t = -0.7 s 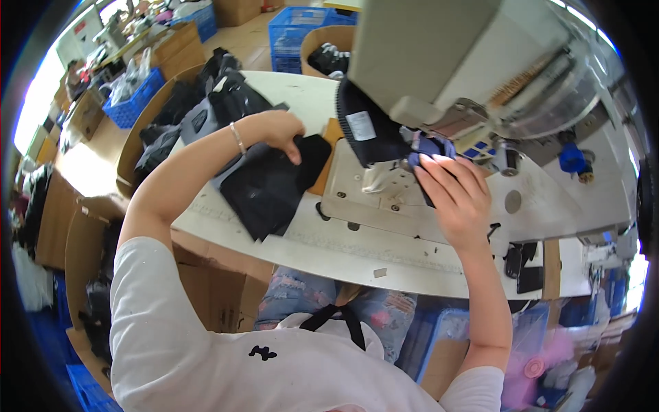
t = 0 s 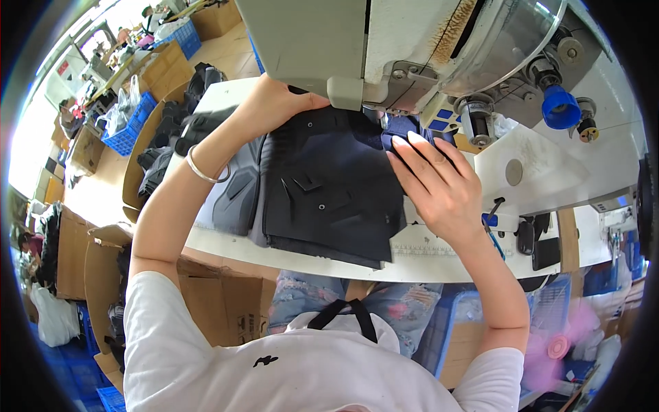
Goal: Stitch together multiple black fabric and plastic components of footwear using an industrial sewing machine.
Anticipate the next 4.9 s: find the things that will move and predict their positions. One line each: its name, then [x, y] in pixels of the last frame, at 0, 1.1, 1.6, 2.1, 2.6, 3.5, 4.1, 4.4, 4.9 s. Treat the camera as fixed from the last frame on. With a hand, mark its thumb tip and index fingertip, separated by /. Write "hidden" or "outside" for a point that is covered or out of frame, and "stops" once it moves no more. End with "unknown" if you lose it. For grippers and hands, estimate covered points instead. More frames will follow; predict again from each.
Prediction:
black and grey shoe upper: [299, 185] [302, 181] [301, 170] [302, 171] [309, 167] [304, 131] [296, 144] [298, 136] [304, 125]
navy and black fabric lining piece: [407, 139] [410, 144] [414, 141] [416, 140] [421, 140] [420, 147] [419, 144] [421, 144] [421, 149]
left hand: [329, 98]/[325, 82] [327, 96]/[326, 83] [332, 78]/[329, 65] [335, 72]/[331, 57] [340, 78]/[338, 60] [352, 183]/[359, 161] [373, 208]/[381, 192] [367, 200]/[377, 186] [353, 181]/[367, 165]
right hand: [411, 176]/[400, 157] [413, 173]/[404, 154] [410, 171]/[404, 156] [406, 172]/[404, 162] [406, 172]/[405, 159] [412, 187]/[404, 173] [408, 184]/[404, 176] [406, 182]/[403, 173] [400, 193]/[399, 181]

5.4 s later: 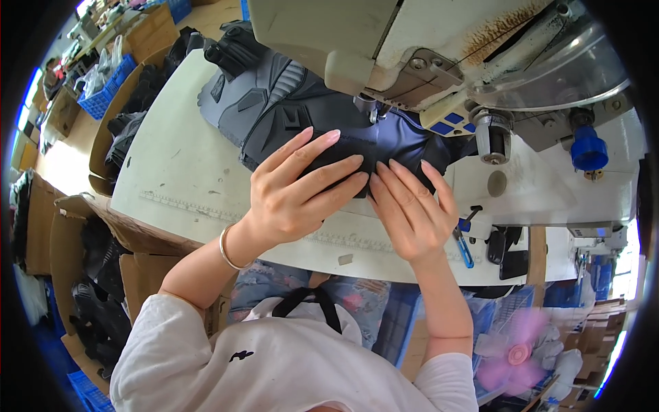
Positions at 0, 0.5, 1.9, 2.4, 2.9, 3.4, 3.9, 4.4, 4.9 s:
black and grey shoe upper: [280, 111] [283, 101] [277, 101] [278, 96] [266, 92] [265, 85] [269, 84] [164, 54] hidden
navy and black fabric lining piece: [404, 146] [405, 140] [405, 139] [402, 135] [390, 133] [387, 126] [387, 124] hidden hidden
left hand: [337, 182]/[356, 174] [339, 171]/[356, 163] [351, 174]/[358, 167] [354, 165]/[359, 158] [355, 146]/[365, 140] [351, 134]/[363, 131] [342, 124]/[349, 112] outside [47, 281]/[40, 269]
right hand: [377, 191]/[377, 177] [378, 180]/[379, 169] [390, 181]/[387, 171] [393, 173]/[389, 161] [398, 159]/[395, 147] [394, 143]/[393, 129] [394, 140]/[394, 122] [413, 187]/[414, 170] [343, 274]/[339, 265]

